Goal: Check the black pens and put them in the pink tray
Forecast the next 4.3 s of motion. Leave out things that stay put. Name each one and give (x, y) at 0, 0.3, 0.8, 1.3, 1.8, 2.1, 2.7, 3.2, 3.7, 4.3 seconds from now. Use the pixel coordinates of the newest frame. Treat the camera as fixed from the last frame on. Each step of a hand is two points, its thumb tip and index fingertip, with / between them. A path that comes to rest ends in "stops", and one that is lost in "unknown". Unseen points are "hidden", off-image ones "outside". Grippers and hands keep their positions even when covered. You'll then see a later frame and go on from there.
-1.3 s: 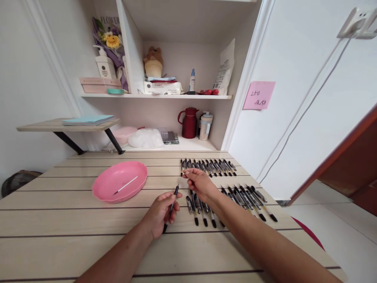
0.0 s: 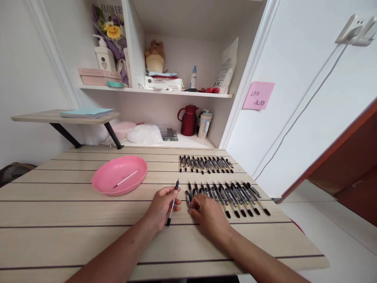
black gel pen: (173, 203) (176, 205) (178, 203) (184, 201) stops
left hand: (180, 192)/(181, 191) (182, 194)/(181, 192) (183, 193)/(183, 187) (184, 190)/(185, 186) (183, 192)/(185, 187) (182, 192)/(184, 188) (182, 192)/(184, 188) (181, 192)/(183, 188) (184, 189)/(185, 184) (184, 187)/(185, 183)
right hand: (194, 209)/(193, 210) (202, 216)/(200, 218) (192, 212)/(193, 211) (194, 210)/(195, 213) (194, 210)/(194, 210) (194, 212)/(193, 211) (195, 209)/(195, 213) (206, 214)/(207, 220) (202, 219)/(201, 221) (202, 219)/(200, 219)

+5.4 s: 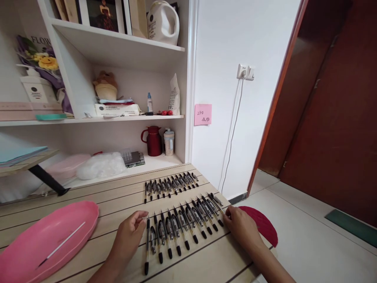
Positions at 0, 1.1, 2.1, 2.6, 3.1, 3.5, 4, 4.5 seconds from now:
black gel pen: (219, 209) (151, 234) (162, 229) (162, 229) (162, 229) (163, 230) (160, 228) (153, 219)
left hand: (146, 220)/(149, 214) (156, 211)/(159, 217) (169, 225)/(173, 235) (168, 225)/(171, 236) (168, 226)/(170, 237) (168, 227)/(171, 238) (166, 223)/(169, 233) (158, 215)/(161, 224)
right hand: (228, 214)/(228, 220) (224, 206)/(222, 200) (172, 206)/(174, 206) (171, 206)/(174, 211) (171, 208)/(171, 208) (170, 212)/(173, 212) (168, 208)/(172, 209) (161, 202)/(160, 200)

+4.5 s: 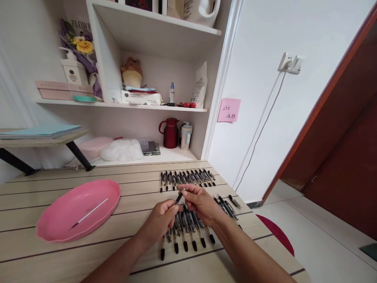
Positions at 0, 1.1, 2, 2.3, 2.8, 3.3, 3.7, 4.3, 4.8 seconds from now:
black gel pen: (172, 208) (163, 195) (168, 199) (169, 200) (167, 200) (166, 202) (84, 193) (86, 207) (86, 207)
clear pen cap with black clip: (234, 201) (215, 179) (182, 189) (181, 192) (179, 196) (178, 197) (102, 184) (97, 189) (93, 193)
left hand: (179, 206)/(180, 215) (171, 194)/(173, 191) (175, 202)/(179, 207) (175, 203)/(180, 207) (171, 203)/(177, 198) (171, 205)/(176, 201) (92, 193)/(96, 192) (116, 200)/(115, 204) (119, 190)/(115, 196)
right hand: (183, 193)/(180, 191) (214, 183)/(214, 183) (182, 189)/(182, 189) (184, 190)/(182, 187) (184, 190)/(183, 194) (183, 191)/(181, 193) (193, 184)/(192, 184) (225, 190)/(229, 198) (241, 218)/(247, 227)

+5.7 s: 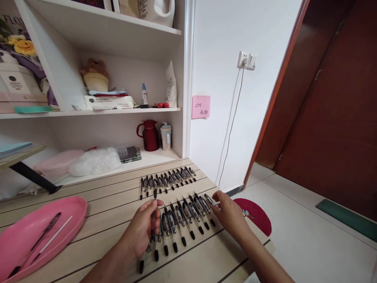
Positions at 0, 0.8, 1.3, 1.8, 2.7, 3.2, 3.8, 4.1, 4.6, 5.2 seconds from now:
black gel pen: (154, 218) (146, 202) stops
left hand: (160, 201)/(162, 204) (160, 200)/(165, 205) (160, 202)/(165, 208) (162, 206)/(165, 215) (160, 203)/(166, 202) (164, 204)/(171, 201) (164, 204)/(171, 197) (165, 206)/(173, 198) (163, 206)/(170, 198) (161, 207)/(168, 199)
right hand: (214, 206)/(214, 202) (177, 175)/(178, 175) (171, 185)/(173, 185) (170, 191)/(169, 191) (173, 187)/(170, 187) (170, 192)/(168, 191) (170, 190)/(171, 193) (170, 190)/(179, 200) (170, 191)/(175, 199) (170, 193)/(173, 200)

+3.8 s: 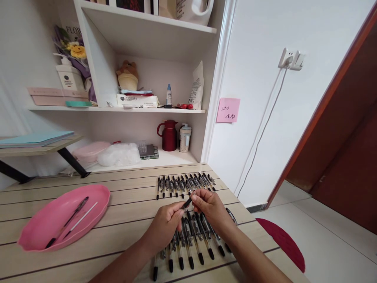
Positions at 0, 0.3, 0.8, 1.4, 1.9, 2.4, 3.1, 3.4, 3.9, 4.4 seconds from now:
black gel pen: (177, 212) (177, 214) (176, 211) (175, 210) (175, 211) (171, 209) (175, 213) (174, 213) (175, 210) (172, 184)
clear pen cap with black clip: (232, 216) (232, 216) (232, 216) (232, 216) (232, 216) (232, 216) (200, 188) (202, 188) (187, 200) (181, 177)
left hand: (184, 210)/(191, 203) (186, 213)/(193, 205) (183, 212)/(190, 204) (181, 213)/(187, 204) (181, 212)/(187, 204) (177, 209)/(182, 202) (181, 212)/(186, 205) (180, 213)/(185, 207) (180, 209)/(186, 209) (176, 186)/(177, 183)
right hand: (191, 196)/(191, 200) (192, 196)/(200, 209) (191, 197)/(195, 207) (190, 199)/(193, 207) (190, 205)/(190, 203) (222, 198)/(222, 198) (201, 187)/(202, 186) (203, 188)/(204, 185) (187, 198)/(186, 196) (182, 176)/(180, 176)

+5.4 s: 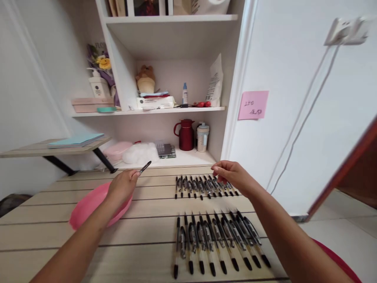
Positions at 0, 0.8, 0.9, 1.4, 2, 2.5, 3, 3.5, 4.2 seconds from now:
black gel pen: (134, 176) (111, 208) stops
black gel pen: (254, 239) (254, 239) (254, 239) (254, 239) (254, 239) (254, 239) (254, 239) (254, 239) (247, 227)
clear pen cap with black clip: (145, 167) (120, 195) stops
left hand: (139, 175)/(140, 180) (153, 200)/(155, 194) (168, 206)/(170, 201) (208, 232)/(214, 231) (236, 237)/(240, 238) (244, 211)/(236, 207) (247, 208)/(233, 203) (247, 207)/(241, 207) (287, 278)/(279, 272)
right hand: (213, 169)/(213, 172) (252, 219)/(258, 226) (255, 224)/(257, 225) (261, 232)/(261, 232) (258, 230)/(255, 226) (272, 237)/(262, 235) (276, 246)/(268, 245) (282, 245)/(275, 246) (288, 252)/(281, 252)

